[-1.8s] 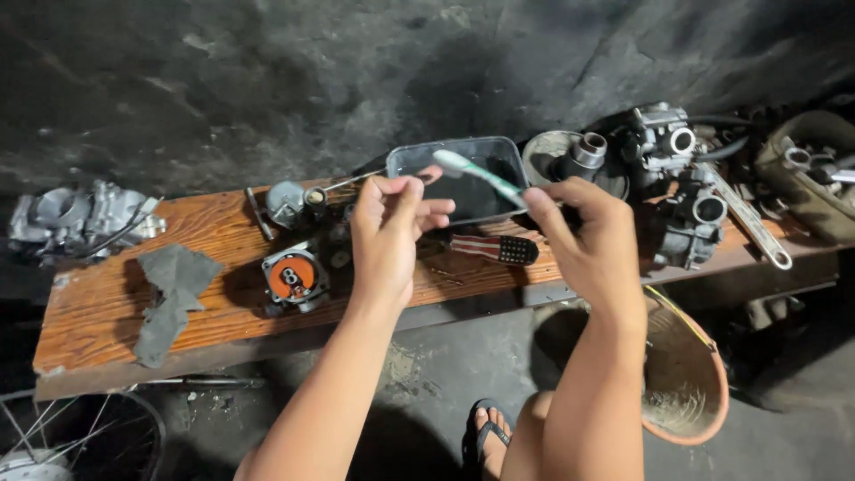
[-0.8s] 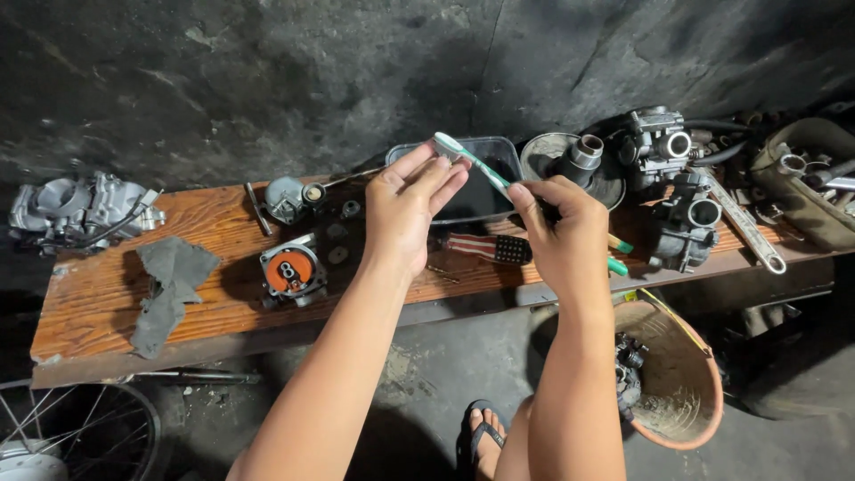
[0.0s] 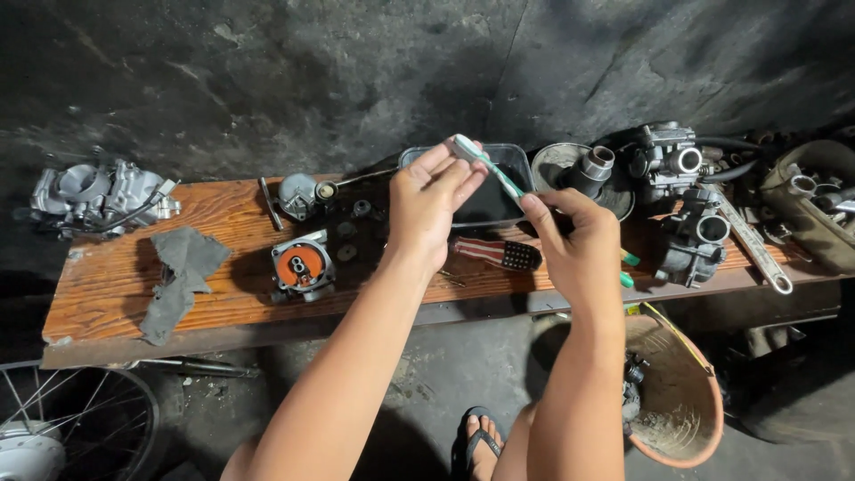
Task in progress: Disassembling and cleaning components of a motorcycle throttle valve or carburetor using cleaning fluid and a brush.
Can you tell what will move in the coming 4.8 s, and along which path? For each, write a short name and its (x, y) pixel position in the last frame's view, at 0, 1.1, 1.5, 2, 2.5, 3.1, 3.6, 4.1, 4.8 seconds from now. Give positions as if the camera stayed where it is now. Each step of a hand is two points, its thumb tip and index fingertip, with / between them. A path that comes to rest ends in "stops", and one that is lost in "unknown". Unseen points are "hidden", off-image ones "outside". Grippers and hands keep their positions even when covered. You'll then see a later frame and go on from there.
green and white toothbrush: (508, 183) (513, 183) (497, 193) (519, 177) (519, 168) (523, 176) (500, 202) (488, 202) (488, 202)
short brass carburetor jet: (462, 156) (458, 158) (438, 149) (455, 150) (455, 152) (450, 155) (447, 174) (445, 191) hidden
left hand: (468, 163)/(464, 138) (454, 157)/(460, 144) (447, 153)/(443, 142) (460, 160)/(454, 149) (460, 159)/(457, 151) (456, 160)/(450, 156) (469, 180)/(479, 167) (442, 216)/(444, 180) (167, 286)/(149, 290)
right hand: (526, 196)/(527, 204) (531, 197)/(534, 204) (516, 207)/(519, 207) (543, 200)/(545, 192) (540, 190)/(542, 186) (542, 199)/(546, 191) (505, 186)/(505, 172) (451, 191)/(453, 190) (254, 279)/(256, 271)

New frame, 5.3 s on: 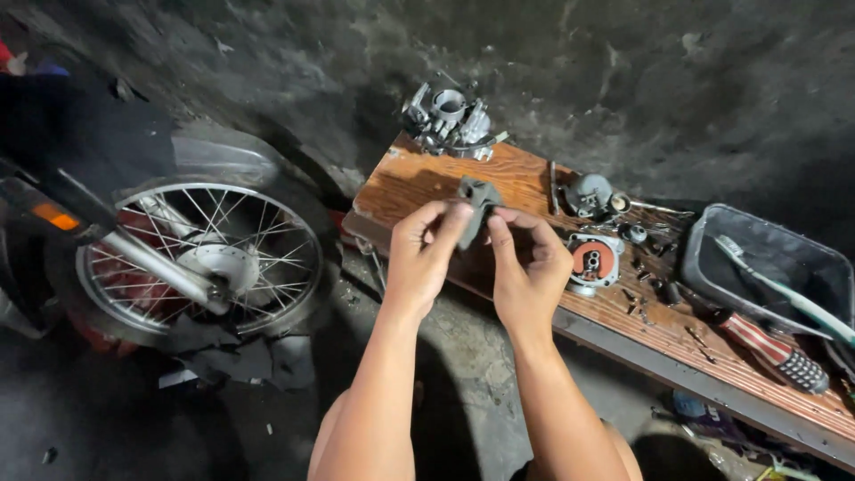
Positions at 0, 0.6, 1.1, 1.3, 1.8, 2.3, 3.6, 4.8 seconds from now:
short brass carburetor jet: hidden hidden (490, 214) (489, 208) (476, 214) hidden (466, 217) (488, 216)
left hand: (471, 210)/(474, 210) (479, 211)/(473, 211) (452, 204)/(448, 191) (479, 220)/(478, 201) (464, 217)/(461, 208) (462, 223)/(464, 219) (451, 208)/(463, 245) (454, 216)/(448, 209)
right hand: (494, 216)/(495, 212) (489, 214)/(489, 217) (504, 213)/(499, 223) (497, 209)/(496, 216) (467, 225)/(483, 204) (480, 226)/(480, 210) (490, 218)/(486, 200) (504, 217)/(496, 215)

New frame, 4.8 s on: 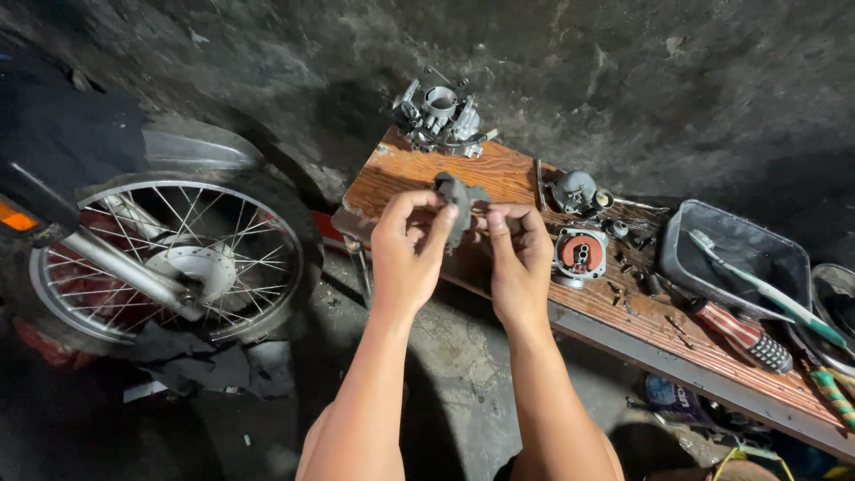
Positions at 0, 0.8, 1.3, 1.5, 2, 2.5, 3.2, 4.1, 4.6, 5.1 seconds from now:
short brass carburetor jet: (481, 211) (545, 236) (590, 254) (588, 253) (585, 252) (582, 250) hidden hidden (584, 251) (583, 253)
left hand: (449, 210)/(443, 203) (467, 199)/(460, 195) (567, 264)/(564, 201) (572, 284)/(587, 216) (574, 283)/(591, 223) (572, 281)/(588, 223) (570, 283)/(586, 225) (598, 260)/(589, 255) (601, 256)/(586, 251) (600, 260)/(587, 244)
right hand: (497, 212)/(489, 210) (536, 235)/(542, 233) (593, 257)/(606, 253) (593, 256)/(598, 255) (594, 253)/(600, 250) (591, 254)/(598, 251) (584, 251)/(597, 258) (577, 283)/(628, 215) (577, 288)/(621, 217) (577, 285)/(617, 219)

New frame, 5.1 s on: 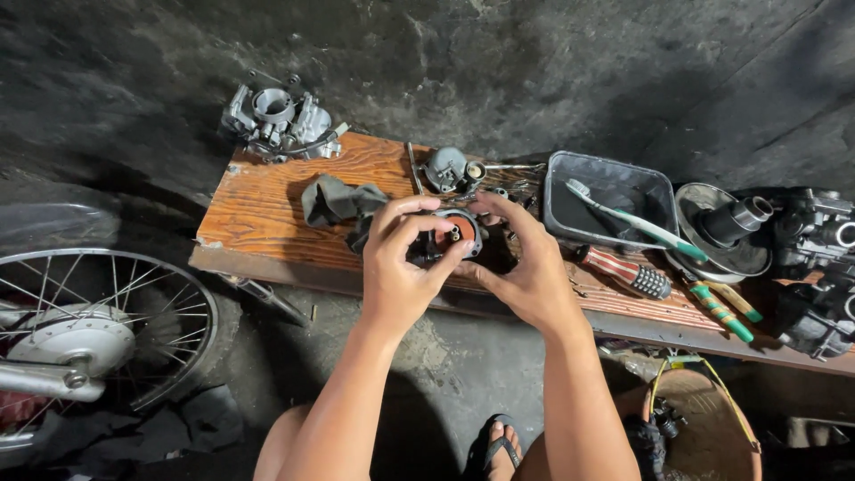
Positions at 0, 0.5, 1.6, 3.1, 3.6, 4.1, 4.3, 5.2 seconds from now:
slender brass carburetor jet: hidden hidden hidden (324, 228) (316, 224) (310, 221) (289, 226) (275, 228)
left hand: (467, 239)/(449, 227) (459, 241)/(467, 232) (467, 241)/(466, 230) (307, 218)/(327, 226) (319, 233)/(314, 224) (294, 230)/(286, 214) (306, 235)/(306, 220) (285, 224)/(307, 235)
right hand: (456, 268)/(476, 193) (553, 274)/(550, 264) (573, 288)/(564, 277) (344, 226)/(347, 218) (328, 225)/(331, 223) (346, 213)/(343, 209) (329, 220)/(332, 214) (315, 235)/(315, 223)

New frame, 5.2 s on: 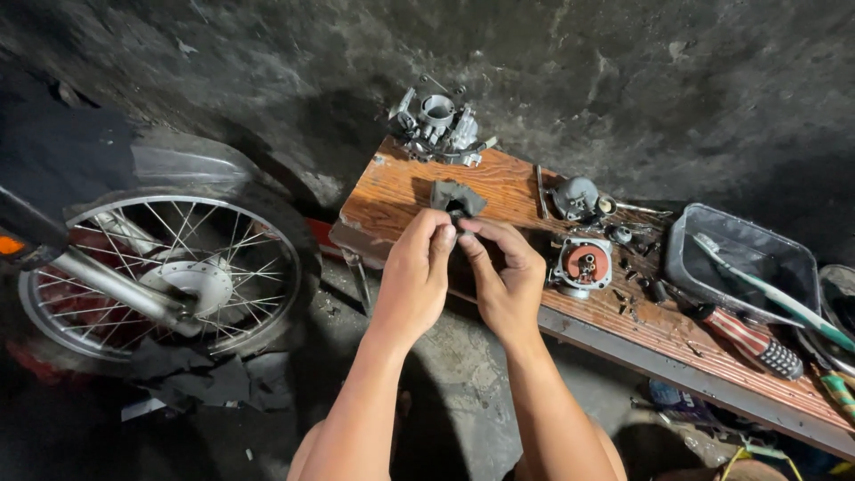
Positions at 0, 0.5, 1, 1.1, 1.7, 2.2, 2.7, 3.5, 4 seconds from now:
slender brass carburetor jet: (451, 222) (444, 221) (456, 235) (457, 234) (464, 229) (512, 247) (633, 257) (624, 268) (616, 262)
left hand: (443, 220)/(454, 234) (428, 216)/(434, 251) (446, 226)/(453, 246) (445, 225)/(450, 243) (459, 237)/(462, 226) (488, 229)/(498, 215) (608, 276)/(616, 259) (610, 267)/(605, 264) (614, 269)/(602, 265)
right hand: (460, 236)/(462, 224) (473, 230)/(473, 216) (465, 239)/(465, 227) (466, 237)/(466, 231) (472, 233)/(469, 228) (519, 251)/(521, 246) (647, 256)/(647, 251) (639, 259)/(630, 254) (633, 259)/(625, 257)

